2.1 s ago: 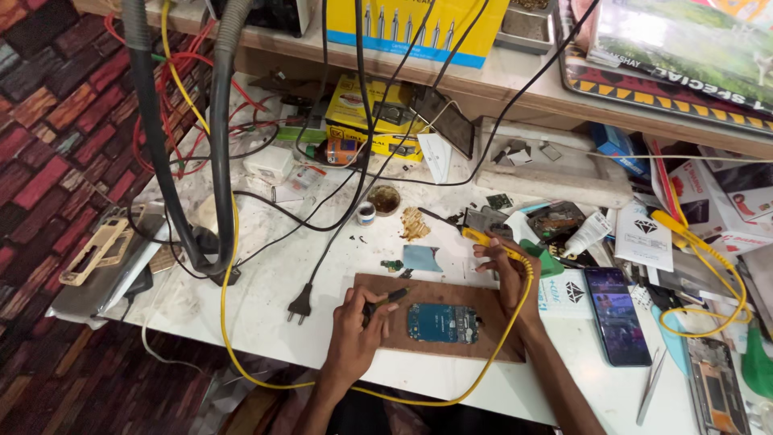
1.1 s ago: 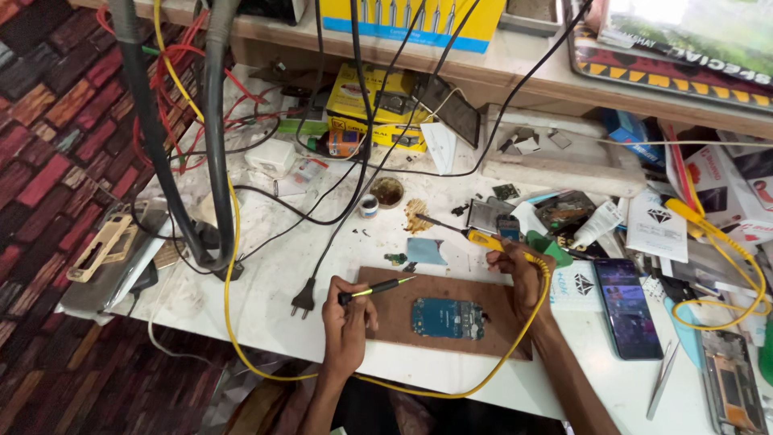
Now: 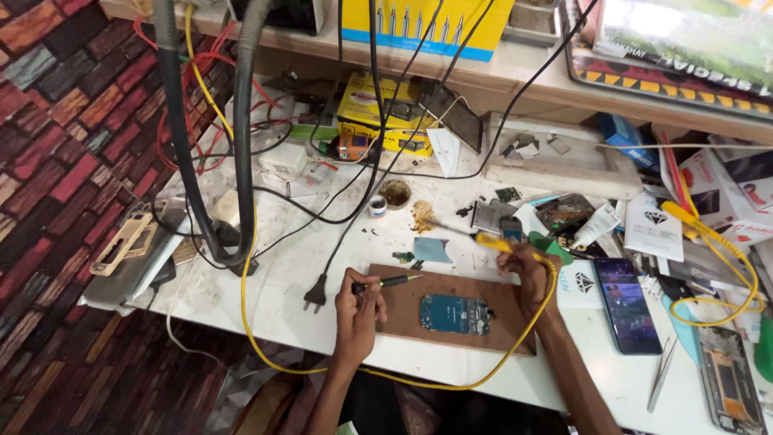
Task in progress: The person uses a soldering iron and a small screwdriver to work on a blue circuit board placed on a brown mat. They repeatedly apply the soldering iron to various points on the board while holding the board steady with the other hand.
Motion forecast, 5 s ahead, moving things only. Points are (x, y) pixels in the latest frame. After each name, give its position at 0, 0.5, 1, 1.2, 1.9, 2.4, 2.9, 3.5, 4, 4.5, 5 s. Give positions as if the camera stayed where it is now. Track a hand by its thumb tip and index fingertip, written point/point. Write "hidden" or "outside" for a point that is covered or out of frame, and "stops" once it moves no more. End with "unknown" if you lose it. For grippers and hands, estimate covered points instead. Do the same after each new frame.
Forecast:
yellow soldering iron: (489, 242) (489, 240) (492, 242) (490, 243) (494, 244) (483, 242) (482, 243) (481, 249) (572, 301) (578, 371) (577, 366)
small black screwdriver: (385, 283) (388, 285) (389, 284) (390, 283) (385, 282) (385, 284) (387, 287) (386, 291) (375, 289) (401, 296) (399, 302)
left hand: (377, 283)/(378, 285) (380, 281)/(379, 286) (386, 284)/(383, 288) (385, 283)/(383, 286) (382, 281)/(378, 287) (382, 284)/(376, 290) (383, 284)/(379, 291) (381, 288)/(378, 294) (364, 288)/(363, 292) (395, 298)/(393, 296) (399, 306)/(398, 305)
right hand: (520, 249)/(505, 252) (515, 243)/(502, 253) (517, 246)/(503, 254) (517, 247)/(504, 253) (528, 254)/(513, 254) (514, 248)/(500, 250) (511, 249)/(497, 254) (510, 254)/(497, 261) (613, 319)/(580, 311) (624, 371)/(600, 375) (623, 368)/(599, 370)

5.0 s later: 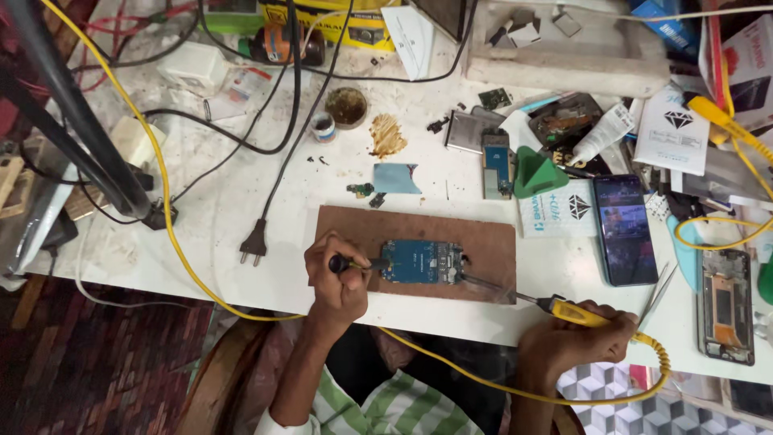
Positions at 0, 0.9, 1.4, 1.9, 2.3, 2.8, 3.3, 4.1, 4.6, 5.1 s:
yellow soldering iron: (570, 312) (563, 327) (529, 333) (540, 324) (539, 326) (547, 322) (550, 313) (545, 320) (537, 327) (530, 322)
small black screwdriver: (360, 263) (361, 265) (358, 265) (353, 266) (371, 262) (365, 260) (355, 283) (344, 274) stops
left hand: (356, 274)/(361, 262) (361, 250)/(361, 261) (360, 253)/(360, 265) (352, 255)/(355, 266) (384, 250)/(365, 267) (373, 244)/(362, 254) (361, 262)/(354, 277) (344, 258)/(343, 269) (333, 257)/(334, 273) (335, 254)/(339, 270)
right hand: (624, 317)/(595, 318) (633, 341)/(579, 336) (554, 341)/(561, 341) (573, 323)/(567, 339) (567, 323)/(571, 337) (582, 321)/(583, 339) (587, 310)/(578, 321) (611, 347)/(576, 326) (593, 364)/(571, 337) (587, 343)/(565, 336)

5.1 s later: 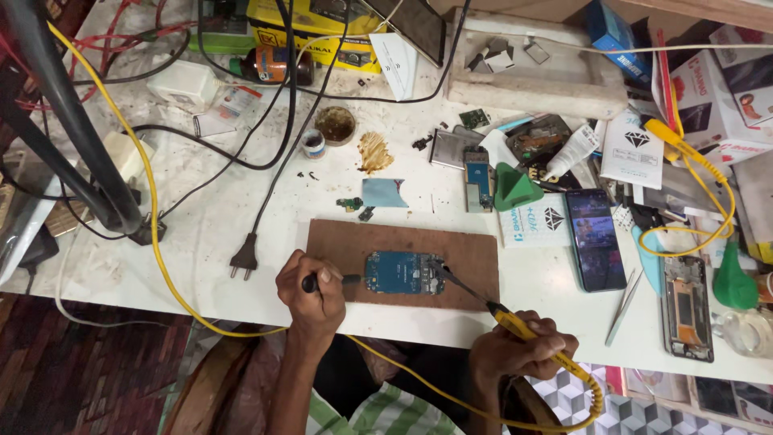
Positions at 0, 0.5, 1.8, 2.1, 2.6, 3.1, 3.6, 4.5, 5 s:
yellow soldering iron: (511, 321) (535, 321) (518, 335) (506, 341) (507, 353) (559, 272) (531, 241) (509, 248) (517, 242)
right hand: (564, 338)/(544, 333) (587, 328)/(560, 326) (553, 340)/(547, 347) (539, 352)/(536, 352) (526, 373)/(528, 363) (621, 265)/(597, 268) (576, 220)/(557, 231) (529, 234)/(526, 235) (527, 229)/(540, 230)

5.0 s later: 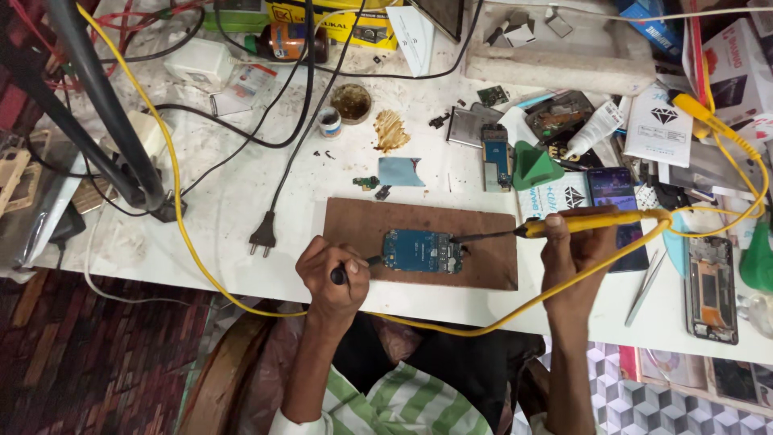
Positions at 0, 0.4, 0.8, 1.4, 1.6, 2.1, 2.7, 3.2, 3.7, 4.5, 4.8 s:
yellow soldering iron: (543, 226) (548, 222) (547, 234) (553, 255) (598, 237) (538, 197) (488, 159) (492, 166) (471, 165) (453, 174) (463, 173)
small black screwdriver: (359, 267) (360, 268) (362, 269) (362, 266) (362, 268) (371, 273) (369, 297) (419, 292) (363, 261) (382, 288) (357, 274)
blue circuit board: (422, 251) (422, 251) (422, 251) (422, 251) (422, 251) (411, 249) (409, 244) stops
left hand: (350, 250)/(350, 268) (352, 249)/(351, 269) (354, 250)/(353, 271) (353, 249)/(353, 270) (351, 251)/(352, 271) (371, 264)/(365, 279) (375, 304)/(366, 294) (429, 291)/(419, 291) (369, 251)/(364, 260) (393, 285)/(383, 287) (354, 269)/(356, 273)
right hand: (554, 212)/(569, 214) (559, 214)/(566, 206) (569, 232)/(563, 221) (580, 262)/(576, 249) (637, 248)/(620, 236) (559, 206)/(555, 191) (498, 171)/(500, 154) (499, 177)/(502, 159) (478, 178)/(478, 157) (462, 188)/(459, 163) (472, 187)/(470, 166)

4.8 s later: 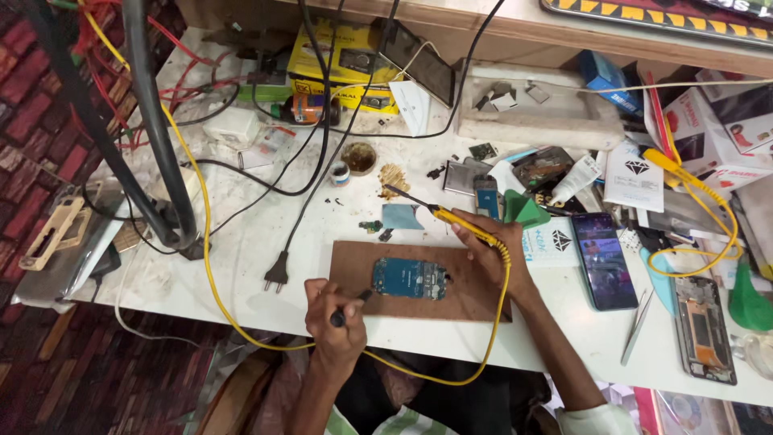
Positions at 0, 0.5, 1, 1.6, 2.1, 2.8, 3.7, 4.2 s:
small black screwdriver: (354, 306) (365, 314) (358, 305) (358, 293) (356, 291) (357, 288) (355, 286) (359, 293)
left hand: (351, 300)/(354, 306) (368, 310)/(366, 313) (353, 295)/(354, 306) (364, 286)/(359, 293) (362, 282)/(358, 290) (360, 280)/(356, 289) (361, 278)/(358, 285) (365, 283)/(360, 291)

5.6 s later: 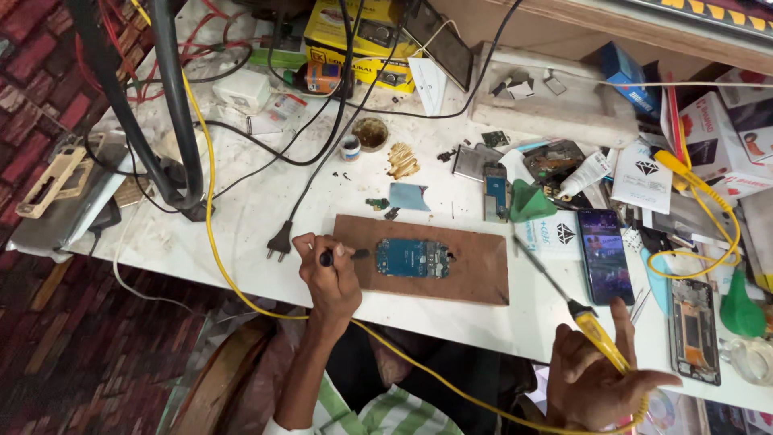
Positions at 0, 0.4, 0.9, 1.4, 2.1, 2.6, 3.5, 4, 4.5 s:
yellow soldering iron: (591, 327) (590, 316) (581, 367) (544, 311) (537, 315) (539, 312) (537, 320) (538, 325) (537, 328)
small black screwdriver: (347, 256) (355, 261) (368, 247) (370, 258) (375, 257) (375, 258) (376, 264) stops
left hand: (339, 245)/(345, 255) (356, 256)/(356, 259) (376, 241)/(366, 245) (380, 248)/(371, 254) (384, 255)/(375, 258) (385, 253)/(373, 258) (391, 258)/(374, 269) (389, 258)/(373, 267) (386, 263)/(373, 271)
right hand: (669, 385)/(611, 312) (630, 368)/(596, 308) (610, 381)/(603, 368) (592, 315)/(556, 313) (578, 317)/(546, 319) (582, 317)/(549, 315) (580, 327)/(551, 324) (580, 333)/(553, 328) (577, 337)/(554, 332)

